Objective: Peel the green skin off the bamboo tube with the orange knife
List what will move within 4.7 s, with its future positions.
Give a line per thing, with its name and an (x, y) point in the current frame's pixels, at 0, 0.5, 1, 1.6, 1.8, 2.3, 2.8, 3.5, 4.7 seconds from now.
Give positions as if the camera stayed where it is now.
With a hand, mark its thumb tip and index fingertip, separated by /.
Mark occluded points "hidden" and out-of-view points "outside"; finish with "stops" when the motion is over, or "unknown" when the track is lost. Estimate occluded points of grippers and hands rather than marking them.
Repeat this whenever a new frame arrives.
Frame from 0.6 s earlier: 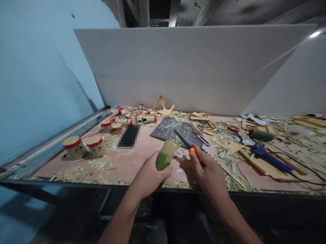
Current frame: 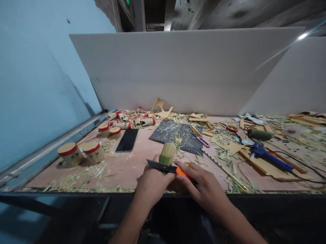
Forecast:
green bamboo tube, partly peeled: (167, 157) (165, 158) (166, 159) (171, 165) (167, 159) (166, 159) (166, 160) (167, 163) (167, 159)
orange-handled utility knife: (179, 171) (185, 161) (191, 154) (194, 152) (194, 153) (183, 164) (191, 154) (186, 159) (191, 156)
left hand: (172, 171)/(168, 164) (172, 167)/(170, 165) (172, 170)/(170, 166) (176, 176)/(176, 167) (175, 168)/(172, 164) (174, 169)/(166, 160) (172, 172)/(171, 165) (174, 177)/(175, 168) (172, 172)/(171, 169)
right hand: (180, 175)/(173, 163) (186, 166)/(181, 155) (191, 158)/(191, 148) (189, 160)/(187, 152) (194, 156)/(194, 148) (184, 169)/(179, 157) (190, 160)/(187, 151) (186, 164)/(182, 157) (191, 160)/(187, 152)

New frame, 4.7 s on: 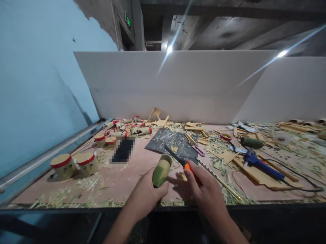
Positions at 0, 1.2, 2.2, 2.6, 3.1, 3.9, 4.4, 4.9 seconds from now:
orange-handled utility knife: (186, 167) (175, 179) (180, 174) (179, 176) (184, 168) (176, 182) (189, 166) (176, 181)
left hand: (167, 184)/(166, 181) (168, 185)/(168, 179) (167, 177)/(162, 170) (167, 181)/(163, 174) (168, 183)/(166, 178) (167, 184)/(165, 176) (166, 180)/(163, 176) (167, 181)/(162, 176)
right hand: (186, 171)/(183, 162) (178, 181)/(174, 170) (182, 178)/(178, 167) (180, 181)/(175, 170) (184, 171)/(181, 161) (178, 186)/(170, 175) (189, 171)/(186, 159) (179, 183)/(173, 172)

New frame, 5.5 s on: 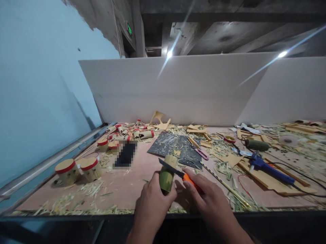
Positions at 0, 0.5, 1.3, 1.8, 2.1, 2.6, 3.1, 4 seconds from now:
green bamboo tube, partly peeled: (168, 174) (172, 176) (173, 177) (179, 181) (178, 174) (163, 174) (167, 175) (168, 174)
orange-handled utility knife: (185, 177) (192, 168) (203, 167) (204, 173) (205, 169) (199, 165) (188, 176) (183, 169)
left hand: (170, 184)/(165, 183) (171, 190)/(168, 183) (170, 186)/(164, 171) (161, 194)/(167, 177) (180, 185)/(165, 166) (165, 168)/(168, 169) (180, 183)/(171, 171) (178, 184)/(175, 183)
right hand: (187, 182)/(182, 171) (192, 170)/(191, 162) (202, 173)/(201, 164) (191, 177)/(187, 170) (192, 175)/(188, 167) (192, 170)/(185, 165) (190, 183)/(183, 176) (182, 177)/(189, 173)

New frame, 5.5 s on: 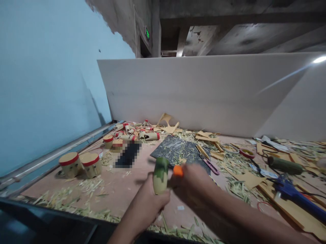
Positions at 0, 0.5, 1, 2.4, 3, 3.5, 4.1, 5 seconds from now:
green bamboo tube, partly peeled: (160, 176) (160, 176) (168, 155) stops
orange-handled utility knife: (177, 170) (178, 154) (183, 147) (185, 146) (178, 165) (190, 148) (180, 164) (181, 163)
left hand: (171, 198)/(168, 186) (171, 187)/(166, 184) (179, 170)/(172, 164) (176, 165)/(171, 160) (173, 169)/(172, 164) (176, 165)/(171, 163) (175, 167)/(174, 161) (175, 167)/(172, 169)
right hand: (183, 176)/(186, 175) (180, 157)/(182, 161) (184, 150)/(185, 154) (189, 148)/(190, 152) (184, 170)/(184, 171) (193, 152)/(195, 155) (185, 167)/(185, 167) (185, 167)/(187, 169)

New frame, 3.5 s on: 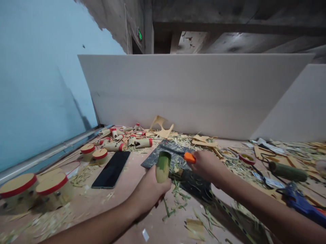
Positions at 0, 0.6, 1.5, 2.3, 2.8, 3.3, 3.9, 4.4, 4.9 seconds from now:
green bamboo tube, partly peeled: (163, 167) (163, 167) (163, 167) (164, 169) (165, 170) (163, 173) (161, 173) (161, 173) (162, 177)
orange-handled utility knife: (187, 157) (177, 177) (178, 176) (182, 166) (185, 160) (183, 163) (180, 170) (177, 180) (181, 158)
left hand: (172, 181)/(167, 177) (172, 184)/(170, 175) (172, 184)/(168, 186) (172, 182)/(168, 178) (178, 179)/(170, 178) (170, 165)/(167, 173) (178, 182)/(173, 173) (179, 185)/(173, 176) (177, 176)/(169, 175)
right hand: (192, 161)/(194, 165) (183, 181)/(183, 181) (183, 181)/(185, 184) unknown

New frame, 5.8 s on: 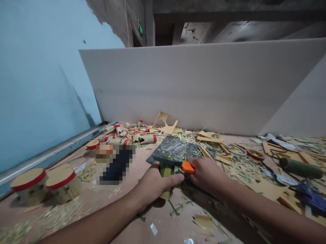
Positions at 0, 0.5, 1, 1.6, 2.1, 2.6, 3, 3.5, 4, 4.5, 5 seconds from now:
green bamboo tube, partly peeled: (166, 175) (167, 172) (167, 173) (167, 173) (166, 174) (167, 170) (167, 173) (168, 176) (160, 164) (162, 159) (165, 160)
orange-handled utility knife: (186, 167) (183, 164) (185, 166) (191, 145) (184, 164) (183, 176) (194, 147) (185, 163) (191, 147) (181, 159) (177, 171)
left hand: (186, 175)/(174, 170) (184, 165)/(175, 173) (187, 171)/(175, 172) (184, 167)/(173, 169) (186, 176)/(175, 175) (186, 178)/(175, 169) (183, 169)/(173, 170) (184, 173)/(174, 171) (168, 155)/(165, 161) (175, 164)/(167, 162) (171, 177)/(170, 170)
right hand: (191, 171)/(191, 173) (190, 169)/(189, 171) (190, 170)/(192, 173) (197, 155)/(196, 156) (191, 170)/(192, 171) (189, 185)/(191, 186) (197, 154)/(197, 156) (193, 170)/(192, 172) (186, 148)/(190, 156) (181, 165)/(179, 158) (182, 179)/(184, 179)

